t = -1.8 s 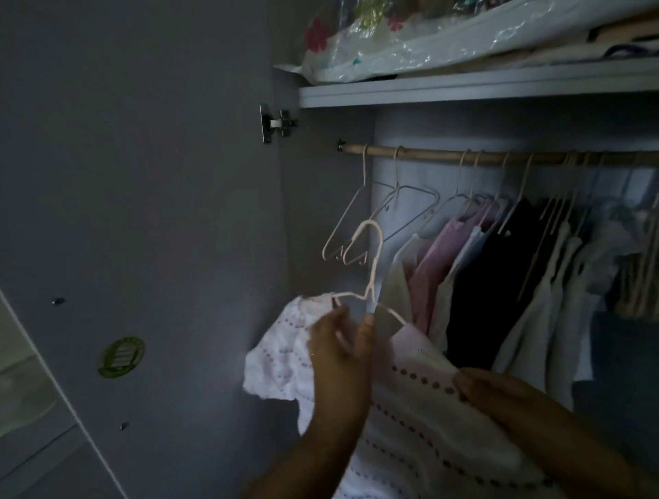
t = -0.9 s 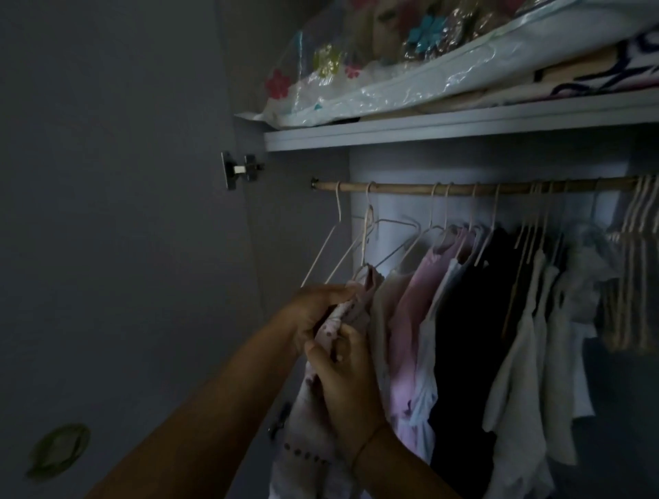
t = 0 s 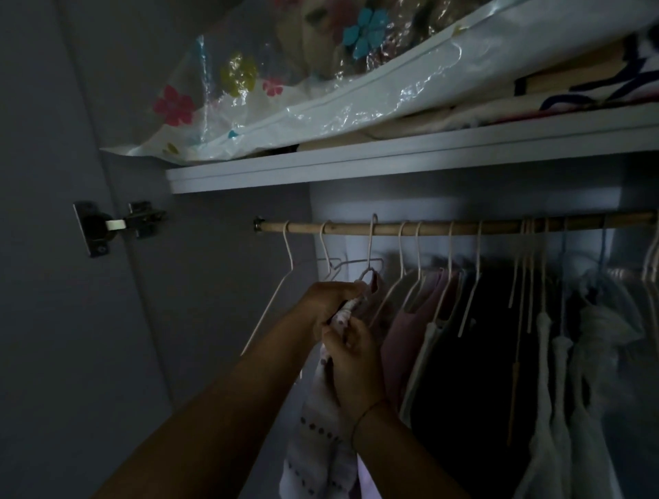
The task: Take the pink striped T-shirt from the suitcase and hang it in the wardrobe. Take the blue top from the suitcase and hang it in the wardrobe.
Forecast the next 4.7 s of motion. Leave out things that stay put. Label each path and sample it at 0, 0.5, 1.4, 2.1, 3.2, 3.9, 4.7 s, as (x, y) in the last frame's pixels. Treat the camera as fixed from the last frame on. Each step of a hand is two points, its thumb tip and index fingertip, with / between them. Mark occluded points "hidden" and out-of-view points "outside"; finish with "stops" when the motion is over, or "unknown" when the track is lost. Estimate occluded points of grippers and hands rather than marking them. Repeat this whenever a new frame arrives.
pink striped T-shirt: (321, 412) (320, 434) (294, 407) stops
left hand: (364, 287)/(366, 295) (348, 310)/(348, 327) unknown
right hand: (329, 319)/(321, 323) (317, 353)/(324, 341) unknown

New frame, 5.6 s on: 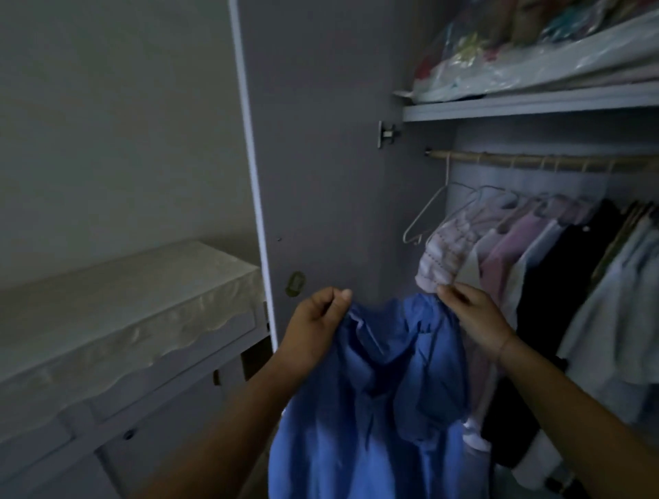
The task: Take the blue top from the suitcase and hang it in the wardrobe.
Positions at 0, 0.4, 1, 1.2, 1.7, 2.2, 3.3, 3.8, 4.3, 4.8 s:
blue top: (371, 406) (415, 296) (425, 251) (429, 253) (421, 291) (380, 417) (459, 438) (447, 439) (421, 437) (438, 445)
pale pink hanger: (476, 196) (476, 196) (480, 190) (483, 186) (468, 195) (484, 252) (589, 263) (555, 300) (485, 343) (500, 349)
left hand: (348, 291)/(349, 317) (408, 218)/(400, 236) (411, 201)/(402, 218) (412, 203)/(406, 218) (409, 222)/(403, 241) (394, 291)/(371, 316) (443, 289)/(425, 316) (432, 284)/(426, 312) (346, 289)/(347, 309) (344, 289)/(355, 308)
right hand: (436, 286)/(436, 308) (457, 192)/(448, 203) (457, 196)/(461, 200) (477, 188)/(478, 188) (461, 201)/(460, 193) (471, 264)/(474, 286) (630, 255)/(606, 257) (579, 294)/(581, 307) (505, 337)/(514, 355) (523, 339)/(528, 365)

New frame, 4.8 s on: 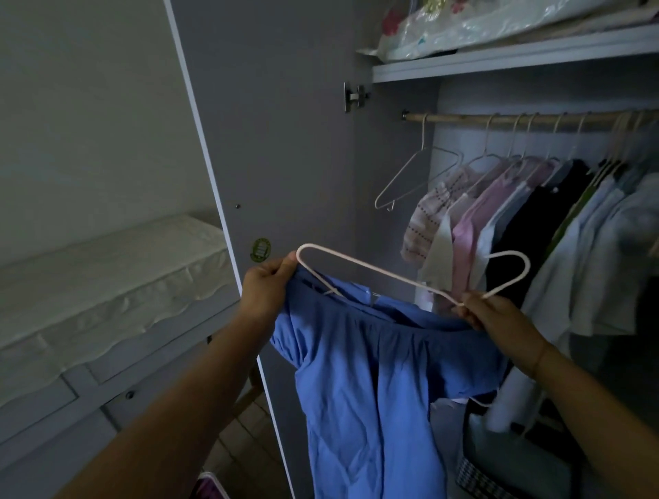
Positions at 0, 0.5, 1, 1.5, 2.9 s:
blue top: (371, 386) (386, 393) (388, 421) (380, 400) (377, 395)
pale pink hanger: (443, 303) (452, 309) (400, 305) (401, 274) (387, 265)
left hand: (293, 251)/(303, 269) (288, 243)/(289, 255) (364, 285)/(340, 312) (319, 281)/(311, 295) (400, 269)/(405, 272)
right hand: (462, 294)/(464, 317) (459, 292)/(474, 319) (384, 281)/(396, 309) (429, 277)/(421, 263) (384, 288)/(372, 288)

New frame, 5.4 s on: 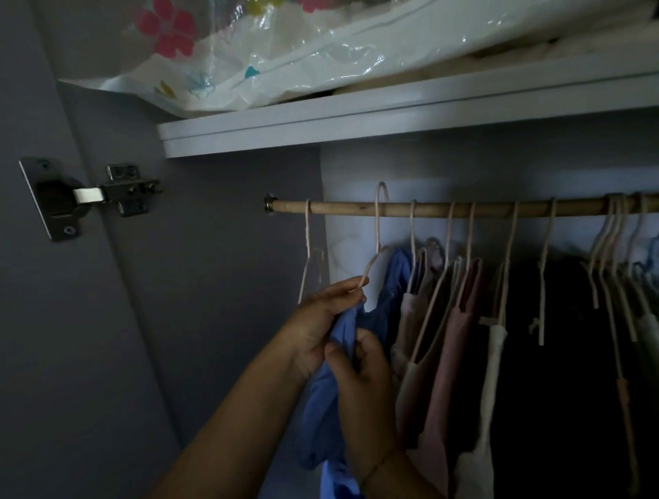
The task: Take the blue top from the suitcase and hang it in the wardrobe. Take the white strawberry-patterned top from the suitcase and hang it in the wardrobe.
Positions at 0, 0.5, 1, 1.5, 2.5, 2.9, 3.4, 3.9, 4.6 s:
blue top: (345, 376) (351, 411) hidden hidden hidden hidden hidden hidden hidden
pale pink hanger: (378, 257) (380, 266) (382, 272) stops
left hand: (363, 294)/(370, 283) (306, 292)/(313, 284) outside/(186, 484) unknown
right hand: (330, 336)/(333, 335) (355, 327)/(377, 312) outside/(230, 472) unknown

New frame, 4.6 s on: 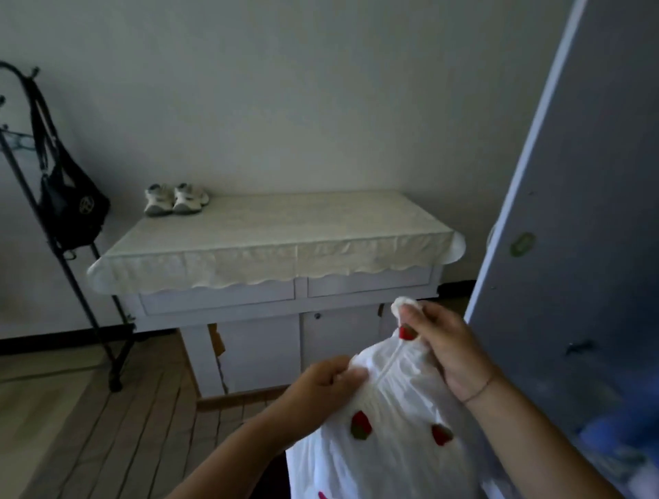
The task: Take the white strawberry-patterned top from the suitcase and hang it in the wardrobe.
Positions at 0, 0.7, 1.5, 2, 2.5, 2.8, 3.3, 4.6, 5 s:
white strawberry-patterned top: (391, 427) (452, 369) (507, 380) (589, 360) outside outside outside outside (651, 339)
left hand: (367, 367)/(359, 389) (384, 265)/(380, 287) (525, 240)/(514, 249) (595, 232)/(606, 245) (622, 263)/(587, 288) (634, 214)/(649, 233) outside outside outside
right hand: (403, 307)/(394, 320) (621, 229)/(605, 237) (598, 264)/(601, 263) outside outside outside outside outside outside

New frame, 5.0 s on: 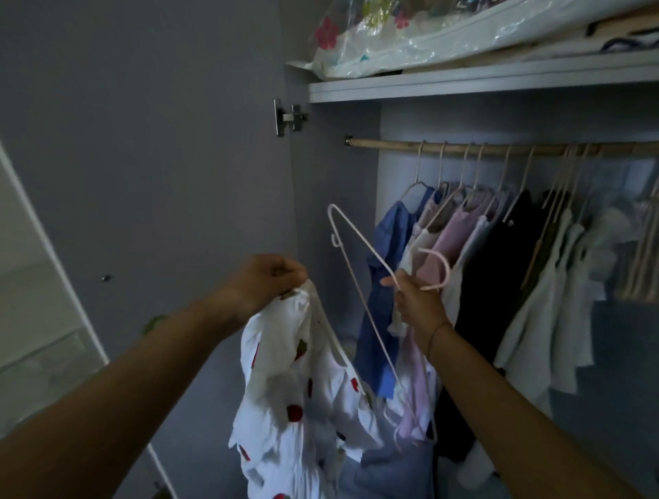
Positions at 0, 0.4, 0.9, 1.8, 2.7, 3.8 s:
white strawberry-patterned top: (297, 401) (298, 460) (301, 454) (287, 433) (333, 395) (377, 417)
pale pink hanger: (391, 290) (428, 247) (451, 235) (447, 243) (464, 273) (448, 353)
left hand: (303, 275)/(306, 279) (302, 304)/(305, 302) (309, 319)/(312, 317) (286, 291)/(290, 303) (319, 251)/(325, 268) (256, 258)/(268, 268)
right hand: (400, 268)/(382, 280) (454, 224)/(424, 220) (489, 190)/(453, 185) (484, 203)/(447, 198) (498, 239)/(464, 253) (441, 342)/(446, 377)

